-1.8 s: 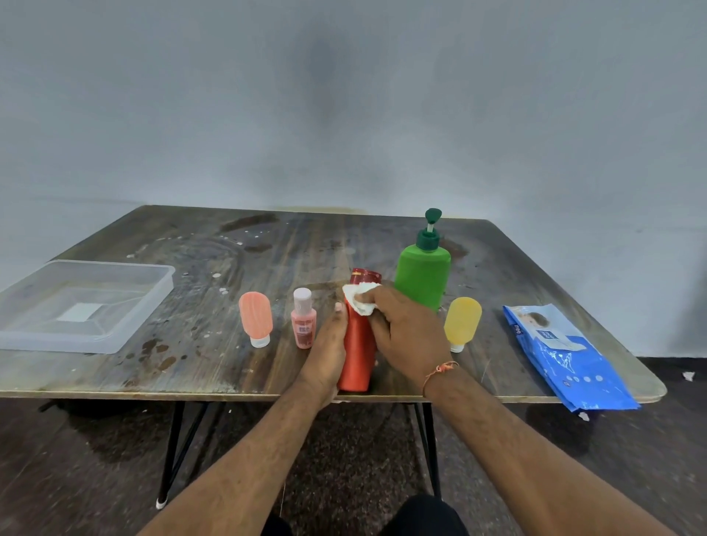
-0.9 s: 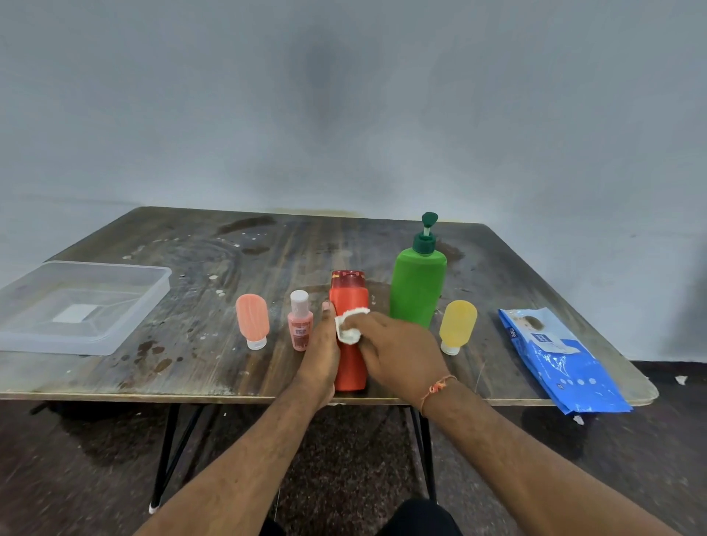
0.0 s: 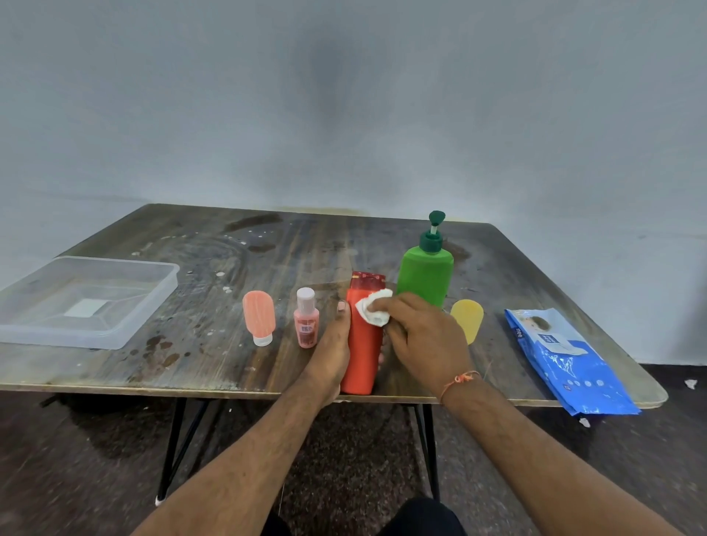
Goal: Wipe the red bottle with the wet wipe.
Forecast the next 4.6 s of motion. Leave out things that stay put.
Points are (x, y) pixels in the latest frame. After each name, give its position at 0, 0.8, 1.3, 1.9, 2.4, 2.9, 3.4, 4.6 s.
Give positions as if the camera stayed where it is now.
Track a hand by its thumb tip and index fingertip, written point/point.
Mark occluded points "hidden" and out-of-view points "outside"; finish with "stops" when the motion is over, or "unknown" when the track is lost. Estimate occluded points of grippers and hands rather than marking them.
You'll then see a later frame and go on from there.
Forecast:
white wet wipe: (372, 307) (371, 297) (359, 357) (343, 289) (344, 284) (346, 284) (381, 278) (390, 288)
right hand: (386, 316)/(373, 306) (386, 310)/(374, 296) (372, 372)/(357, 359) (354, 301)/(345, 293) (355, 295)/(348, 291) (359, 296)/(352, 286) (377, 287)/(372, 297) (356, 293)/(373, 288)

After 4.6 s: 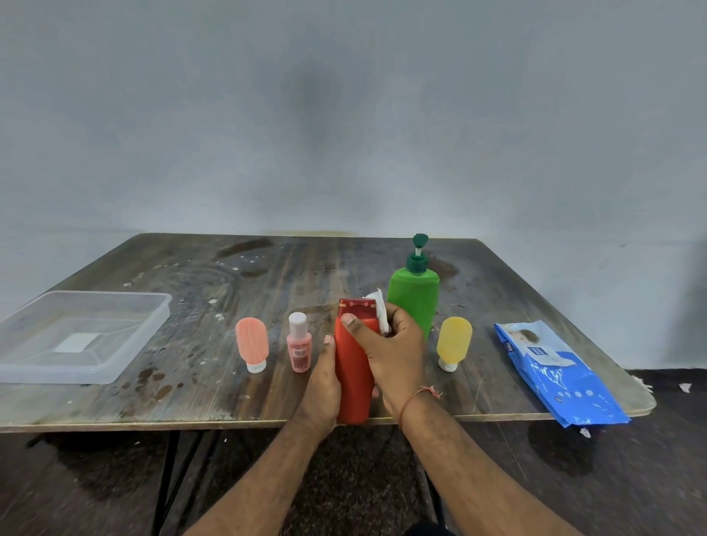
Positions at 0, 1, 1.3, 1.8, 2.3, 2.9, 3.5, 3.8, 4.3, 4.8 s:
red bottle: (355, 359) (350, 346) (351, 348) (350, 332) (364, 329) (364, 325) (364, 325) (363, 323) (359, 333) (366, 321)
white wet wipe: (379, 309) (355, 297) (352, 308) (369, 347) (394, 387) (394, 391) (392, 388) (390, 387) (344, 316) (350, 355)
left hand: (329, 337)/(376, 350) (380, 364)/(352, 322) (377, 369)/(352, 327) (372, 365)/(348, 330) (365, 361)/(352, 330) (372, 367)/(341, 328) (353, 376)/(334, 335) (376, 383)/(357, 338) (366, 375)/(362, 356) (349, 371)/(351, 368)
right hand: (347, 316)/(363, 311) (376, 334)/(354, 305) (367, 336)/(347, 314) (386, 358)/(371, 345) (401, 384)/(392, 377) (396, 389)/(391, 379) (397, 387)/(391, 377) (395, 387)/(387, 369) (368, 328)/(355, 312) (360, 381)/(357, 369)

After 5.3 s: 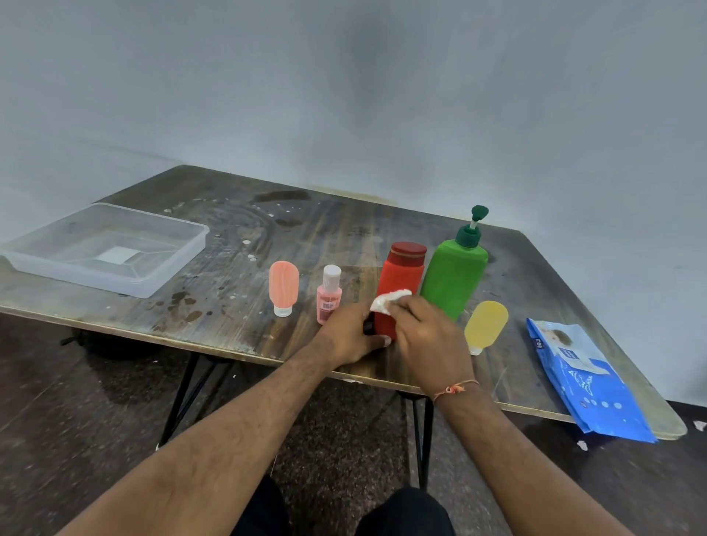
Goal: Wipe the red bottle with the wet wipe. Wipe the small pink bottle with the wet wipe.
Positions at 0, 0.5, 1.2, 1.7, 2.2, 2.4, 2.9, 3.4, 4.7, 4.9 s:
white wet wipe: (388, 301) (384, 328) (386, 329) (386, 328) (342, 324) (344, 333) (352, 329) (353, 326) (366, 311) (364, 314)
small pink bottle with pale cap: (329, 295) (329, 295) (329, 295) (331, 300) (336, 301) (339, 302) (344, 310) (349, 310) (352, 317) (354, 315)
left hand: (389, 341)/(389, 318) (382, 339)/(382, 320) (349, 322)/(315, 276) (350, 298)/(346, 291) (322, 274)/(352, 298) (322, 274)/(352, 298) (330, 277)/(359, 304) (338, 283)/(365, 311) (361, 300)/(359, 306) (359, 296)/(366, 308)
right hand: (403, 323)/(394, 305) (395, 344)/(386, 330) (398, 343)/(391, 332) (396, 341)/(389, 329) (346, 334)/(344, 322) (347, 341)/(345, 334) (356, 329)/(354, 322) (360, 325)/(359, 318) (366, 319)/(365, 308) (364, 324)/(362, 309)

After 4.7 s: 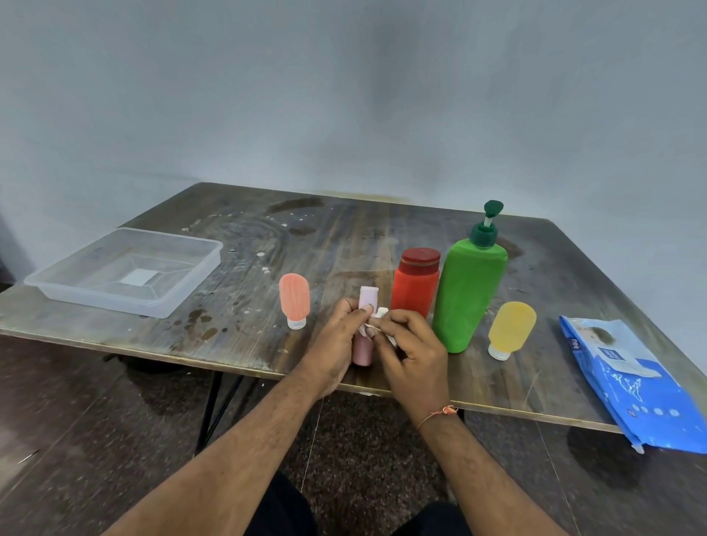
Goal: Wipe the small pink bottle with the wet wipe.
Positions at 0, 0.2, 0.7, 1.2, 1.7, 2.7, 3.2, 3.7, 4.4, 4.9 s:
white wet wipe: (379, 320) (377, 323) (378, 320) (364, 332) (349, 353) (368, 332) (378, 322) stops
left hand: (373, 309)/(372, 315) (370, 305)/(379, 317) (373, 307)/(371, 303) (353, 304)/(375, 311) (354, 299)/(365, 300) (354, 297)/(376, 331) (353, 311)/(366, 344) (364, 323)/(376, 305) (368, 335)/(373, 295) (371, 341)/(380, 317)
right hand: (379, 329)/(377, 317) (377, 334)/(374, 318) (382, 332)/(375, 319) (375, 336)/(368, 329) (360, 357)/(351, 353) (374, 337)/(367, 328) (387, 326)/(386, 317) stops

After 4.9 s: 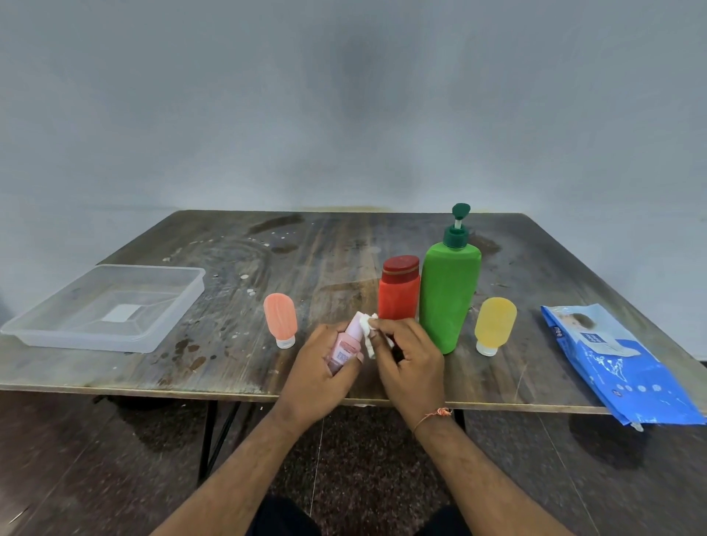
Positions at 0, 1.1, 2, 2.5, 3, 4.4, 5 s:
white wet wipe: (369, 332) (362, 342) (367, 334) (353, 341) (356, 343) (390, 377) (389, 375)
small pink bottle with pale cap: (347, 344) (344, 343) (345, 345) (342, 343) (342, 343) (351, 332) (365, 356)
left hand: (360, 352)/(365, 327) (359, 353)/(354, 318) (352, 358)/(357, 316) (335, 334)/(344, 314) (321, 321)/(353, 318) (331, 318)/(345, 312) (357, 336)/(347, 307)
right hand: (378, 333)/(375, 324) (368, 340)/(366, 332) (375, 333)/(373, 327) (361, 343)/(358, 334) (367, 338)/(364, 328) (397, 375)/(397, 366) (397, 372)/(396, 363)

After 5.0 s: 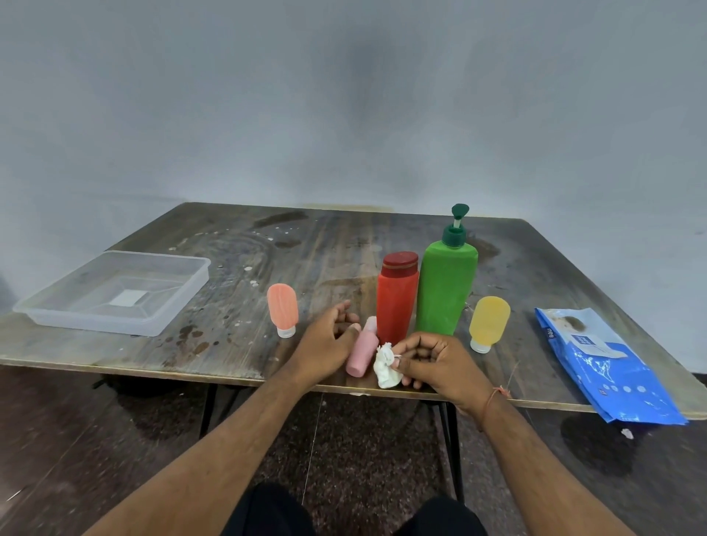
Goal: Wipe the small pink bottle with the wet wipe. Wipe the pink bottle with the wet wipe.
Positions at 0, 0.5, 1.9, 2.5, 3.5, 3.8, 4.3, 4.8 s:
white wet wipe: (386, 366) (385, 370) (385, 367) (386, 366) (354, 360) (323, 333) (312, 345) (323, 343)
small pink bottle with pale cap: (362, 348) (362, 336) (357, 311) stops
salmon pink oval squeeze bottle: (283, 309) (283, 309) (283, 309) (283, 309) (305, 322) (302, 322) (307, 327) (314, 332)
left hand: (355, 328)/(347, 301) (365, 355)/(352, 320) (346, 332)/(345, 293) (232, 282)/(240, 268) (300, 298)/(311, 295) (275, 295)/(309, 290) (285, 294)/(322, 298) (297, 295)/(330, 290)
right hand: (393, 364)/(393, 355) (390, 368)/(391, 360) (392, 365)/(393, 357) (392, 365)/(393, 357) (361, 357)/(361, 349) (328, 331)/(329, 319) (318, 344)/(312, 336) (325, 336)/(320, 331)

